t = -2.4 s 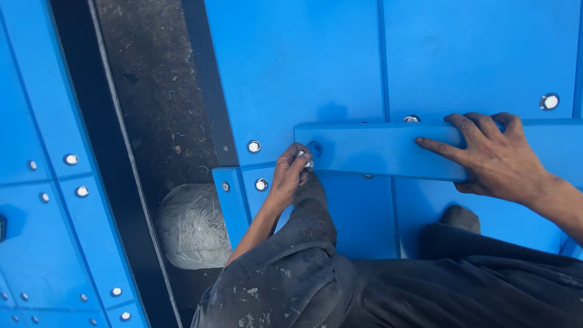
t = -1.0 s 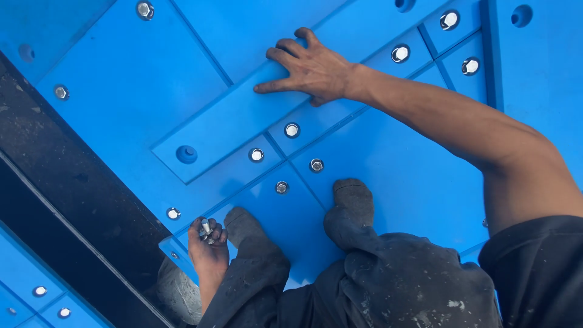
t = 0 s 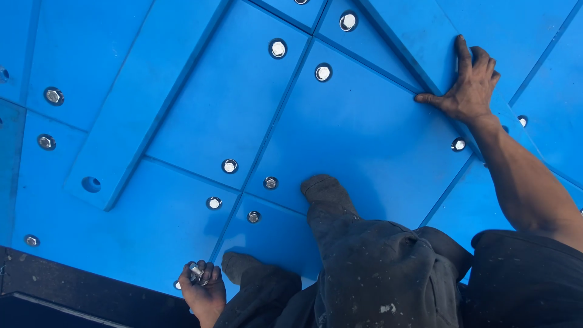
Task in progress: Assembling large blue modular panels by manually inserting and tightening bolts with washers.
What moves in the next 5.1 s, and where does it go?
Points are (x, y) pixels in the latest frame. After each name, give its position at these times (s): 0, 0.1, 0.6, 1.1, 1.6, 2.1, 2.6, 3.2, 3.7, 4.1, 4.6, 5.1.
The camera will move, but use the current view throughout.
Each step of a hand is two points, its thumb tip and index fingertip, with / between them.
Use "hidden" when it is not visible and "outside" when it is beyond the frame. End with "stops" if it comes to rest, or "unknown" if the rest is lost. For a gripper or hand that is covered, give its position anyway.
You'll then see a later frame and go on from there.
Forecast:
long blue plastic strip with holes: (150, 77) (150, 77) (150, 77) (150, 77) (150, 77) (150, 77) (150, 77) (217, 24) (80, 44) (95, 128) (106, 194) (108, 195)
long blue plastic strip with angled end: (437, 50) (408, 26) (236, 75) outside outside outside outside outside outside outside hidden hidden
steel hex bolt: (196, 272) (197, 285) (188, 272) (187, 282) outside outside outside outside outside outside outside (161, 321)
steel hex bolt with washer: (198, 277) (199, 290) hidden hidden hidden outside outside outside outside outside outside (166, 308)
left hand: (185, 267)/(192, 272) (184, 281)/(192, 282) (186, 269)/(192, 267) (183, 280)/(186, 278) outside outside outside outside outside outside (149, 301)/(146, 307) (152, 319)/(163, 321)
right hand: (419, 104)/(461, 40) (414, 93)/(445, 29) (362, 73)/(363, 46) (104, 248)/(61, 249) (0, 293)/outside outside (36, 74)/outside (161, 122)/(99, 106) (72, 175)/outside unknown

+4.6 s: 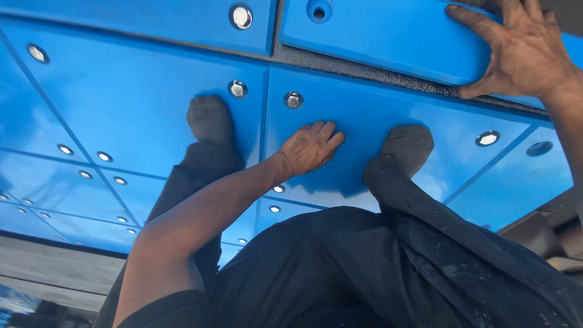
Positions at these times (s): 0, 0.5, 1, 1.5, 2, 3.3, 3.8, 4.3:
long blue plastic strip with holes: (446, 46) (432, 50) (433, 52) (440, 54) (428, 51) (431, 55) stops
steel hex bolt: (335, 87) (315, 131) (308, 128) (305, 122) (302, 116) (308, 129) stops
steel hex bolt with washer: (310, 93) (316, 140) (311, 142) stops
steel ring washer: hidden hidden hidden hidden hidden (304, 105) (299, 122) hidden
left hand: (331, 151)/(335, 139) (320, 155)/(313, 129) (300, 143)/(297, 129) (311, 137)/(317, 115) (304, 131)/(302, 113) (313, 140)/(307, 122) (300, 119)/(293, 116) (309, 148)/(303, 142)
right hand: (468, 101)/(458, 18) (442, 90)/(444, 27) (438, 80)/(457, 26) (430, 86)/(456, 20) (429, 82)/(457, 17) (440, 82)/(460, 31) (442, 84)/(462, 37) (441, 82)/(460, 38)

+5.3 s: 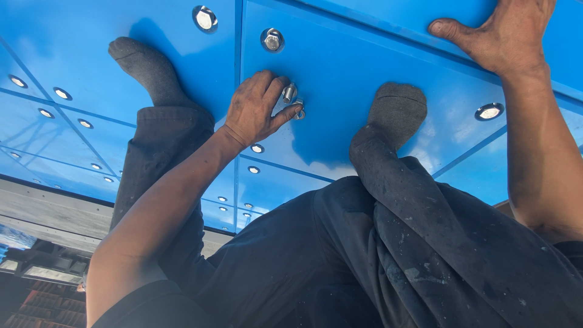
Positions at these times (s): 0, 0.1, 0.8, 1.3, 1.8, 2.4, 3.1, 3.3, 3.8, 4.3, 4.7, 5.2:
long blue plastic strip with holes: (448, 7) (450, 6) outside outside outside outside outside outside outside outside stops
steel hex bolt: (290, 93) (290, 92) outside outside outside outside outside outside outside outside outside outside
left hand: (300, 110)/(287, 82) (297, 103)/(285, 81) outside outside outside outside outside outside outside outside outside outside

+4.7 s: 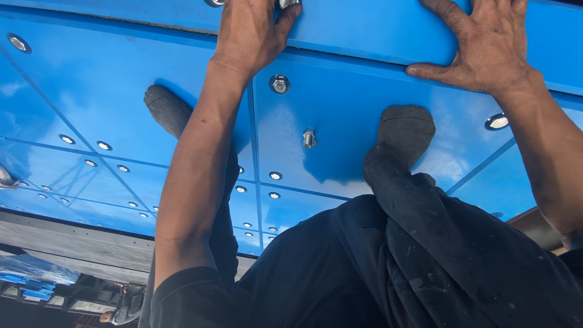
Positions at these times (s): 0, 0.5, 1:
left hand: (289, 14)/(286, 2) (289, 11)/(288, 2) (275, 7)/(280, 1)

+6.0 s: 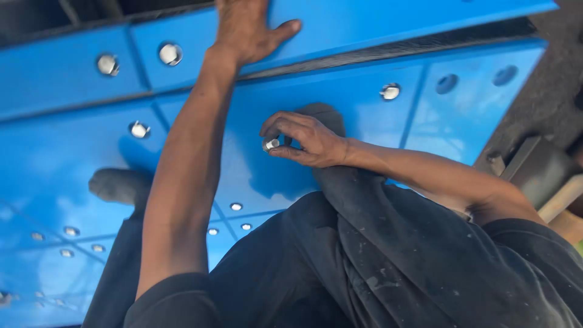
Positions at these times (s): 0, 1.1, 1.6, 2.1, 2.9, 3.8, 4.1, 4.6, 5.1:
long blue plastic strip with holes: hidden (338, 33) (331, 37) (322, 41) (341, 34) (343, 30) (333, 26) (334, 26) (339, 30)
steel hex bolt with washer: (271, 143) outside (430, 6) (426, 9) (424, 9) outside outside outside hidden
right hand: (275, 155)/(275, 141) (446, 7)/outside (448, 10)/(437, 1) (437, 16)/(436, 8) (423, 11)/(447, 9) (426, 8)/(435, 7) (414, 5)/outside (430, 7)/outside (420, 6)/outside

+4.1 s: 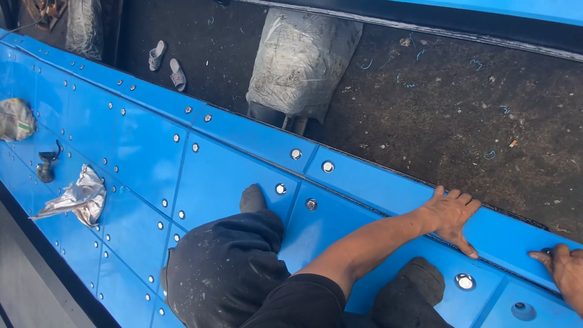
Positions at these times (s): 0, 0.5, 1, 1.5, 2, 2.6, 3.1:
long blue plastic strip with holes: (446, 211) (447, 212) (450, 217) (439, 213) (431, 211) (443, 209) (443, 209)
left hand: (471, 263)/(478, 210) (467, 259)/(475, 205) (468, 259)/(473, 201) (464, 260)/(471, 200) (462, 257)/(466, 201) (435, 210)/(442, 169) (199, 227)/(189, 210)
right hand: (533, 255)/(560, 260) (551, 267)/(546, 249) (539, 255)/(558, 258) (542, 258)/(550, 252) (555, 262)/(542, 243) (541, 252)/(555, 250) outside

